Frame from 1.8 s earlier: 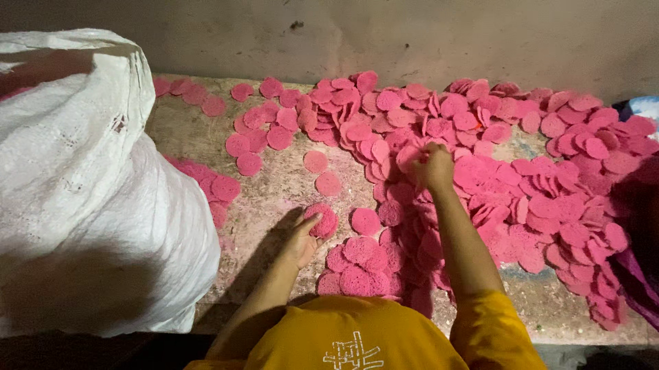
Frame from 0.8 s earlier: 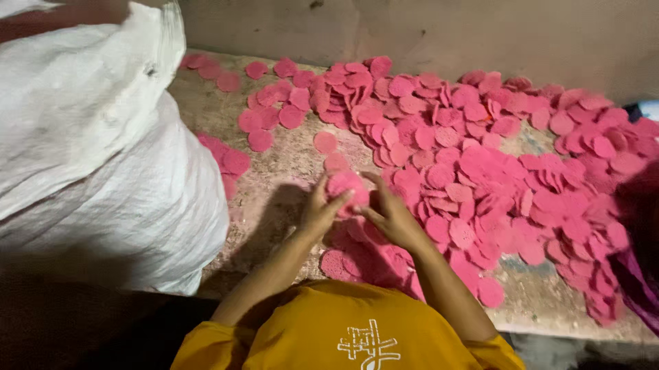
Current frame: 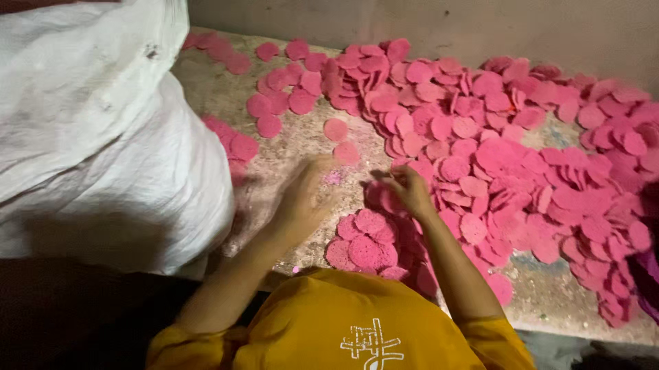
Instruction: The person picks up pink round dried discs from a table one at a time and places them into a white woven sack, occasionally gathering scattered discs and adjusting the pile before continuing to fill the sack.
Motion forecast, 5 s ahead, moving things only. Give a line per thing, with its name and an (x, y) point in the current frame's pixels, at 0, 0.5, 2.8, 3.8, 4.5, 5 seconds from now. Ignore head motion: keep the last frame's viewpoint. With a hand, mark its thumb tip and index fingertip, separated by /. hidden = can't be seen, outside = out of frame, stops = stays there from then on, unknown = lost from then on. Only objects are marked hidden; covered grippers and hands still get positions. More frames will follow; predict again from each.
pile of pink discs: (494, 175) (494, 175) (494, 175) (484, 203) (496, 181) (479, 185)
left hand: (337, 202)/(342, 176) (368, 230)/(381, 218) unknown
right hand: (385, 183)/(384, 178) (402, 168)/(401, 155) (471, 230)/(470, 223) (402, 298)/(439, 266) (478, 269)/(506, 252) (460, 296)/(488, 285)

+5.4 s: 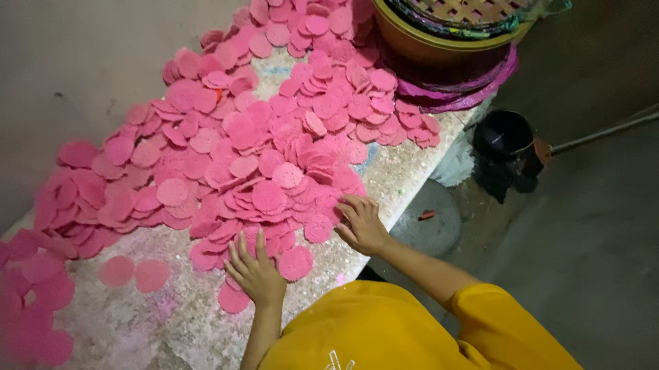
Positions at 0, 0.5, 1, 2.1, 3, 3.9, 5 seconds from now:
pile of pink discs: (252, 164) (252, 164) (252, 164) (259, 110) (254, 125) (254, 104) (259, 139)
left hand: (279, 253)/(259, 230) (267, 260)/(251, 234) (227, 245)/(211, 232) (265, 42)/(265, 32) (221, 51)/(204, 39) (237, 69)/(228, 56) (215, 105)/(207, 101)
right hand: (337, 229)/(339, 206) (340, 219)/(336, 205) (340, 105)/(355, 81) (293, 40)/(303, 28) outside (264, 17)/(260, 17) (251, 80)/(234, 61)

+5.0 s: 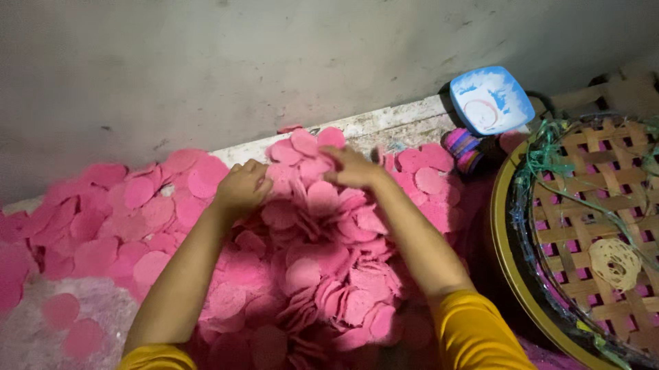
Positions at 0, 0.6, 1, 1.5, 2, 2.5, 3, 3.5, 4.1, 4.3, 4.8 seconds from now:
pile of pink discs: (283, 262) (262, 249) (262, 249) (262, 249) (274, 255) (271, 258) (250, 252) stops
pink round disc: (290, 129) (286, 128) (290, 130) (284, 118) hidden hidden hidden hidden hidden hidden hidden
pink round disc: hidden hidden hidden hidden hidden hidden (332, 159) (404, 211) (473, 348) (468, 353) (459, 357)
left hand: (270, 187)/(267, 177) (239, 182)/(243, 170) (227, 181)/(232, 172) (241, 178)/(242, 169) (366, 211)/(369, 187) (291, 233)/(294, 212) (236, 262)/(231, 237) (327, 218)/(330, 201) outside/(422, 365) outside outside
right hand: (321, 180)/(318, 148) (294, 128)/(294, 125) (304, 128)/(304, 126) (296, 124)/(298, 125) (406, 180)/(423, 163) (302, 223)/(294, 203) (332, 161)/(335, 153) (408, 218)/(418, 212) (491, 358)/(490, 349) (489, 367)/(486, 352) (440, 360)/(462, 340)

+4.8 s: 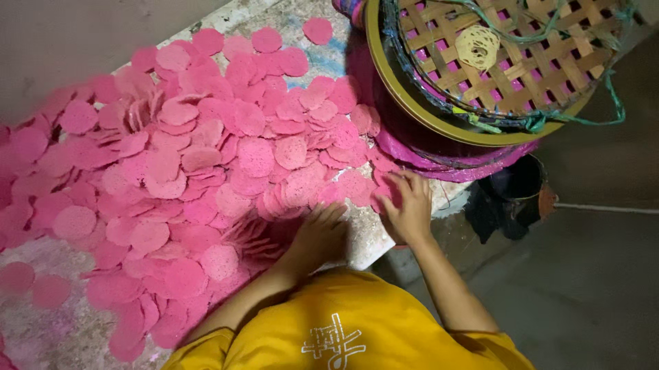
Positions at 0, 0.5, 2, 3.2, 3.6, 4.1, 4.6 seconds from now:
pile of pink discs: (185, 175) (185, 175) (185, 175) (185, 175) (187, 170) (172, 171) (170, 178)
pink round disc: (389, 187) (398, 152) hidden hidden hidden hidden hidden
pink round disc: hidden hidden (248, 83) (390, 178) hidden hidden hidden
left hand: (346, 245)/(347, 224) (364, 198)/(371, 187) (241, 85)/(238, 80) (361, 223)/(371, 205) (333, 189)/(331, 173) (275, 176)/(266, 158) (208, 189)/(200, 178)
right hand: (376, 196)/(388, 172) (406, 160)/(408, 143) (260, 94)/(257, 92) (391, 192)/(395, 175) (350, 157)/(361, 136) (265, 148)/(272, 114) (231, 153)/(216, 138)

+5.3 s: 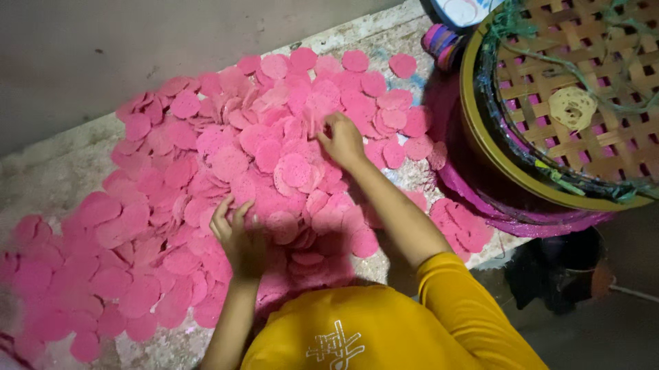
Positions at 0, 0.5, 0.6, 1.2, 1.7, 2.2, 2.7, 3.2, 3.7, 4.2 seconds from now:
pink round disc: (318, 125) (352, 177) (359, 190) (441, 224) hidden hidden hidden hidden hidden hidden
pink round disc: hidden hidden hidden hidden hidden (350, 199) (346, 225) (374, 252) (353, 251) (353, 251)
left hand: (253, 217)/(249, 203) (315, 204)/(314, 183) (336, 206)/(333, 179) (350, 230)/(350, 198) (320, 215)/(307, 186) (316, 215)/(307, 189) (339, 228)/(337, 214) (339, 251)/(336, 226) (319, 198)/(316, 172) (304, 216)/(297, 196)
right hand: (319, 131)/(327, 127) (364, 182)/(362, 178) (370, 194)/(368, 188) (439, 221)/(442, 205) (352, 232)/(343, 223) (361, 200)/(364, 192) (374, 227)/(365, 223) (384, 247)/(383, 248) (364, 250)/(358, 226) (399, 248)/(400, 227)

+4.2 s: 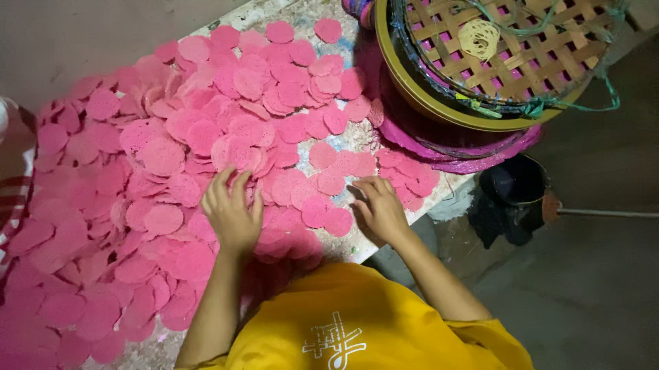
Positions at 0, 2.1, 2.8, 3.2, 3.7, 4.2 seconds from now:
pile of pink discs: (175, 180) (175, 180) (175, 180) (175, 180) (175, 180) (104, 167)
white woven sack with red lettering: (12, 175) outside outside outside outside outside
left hand: (257, 190)/(244, 170) outside outside outside outside outside
right hand: (357, 203)/(353, 183) (58, 328)/(7, 323) outside outside outside outside

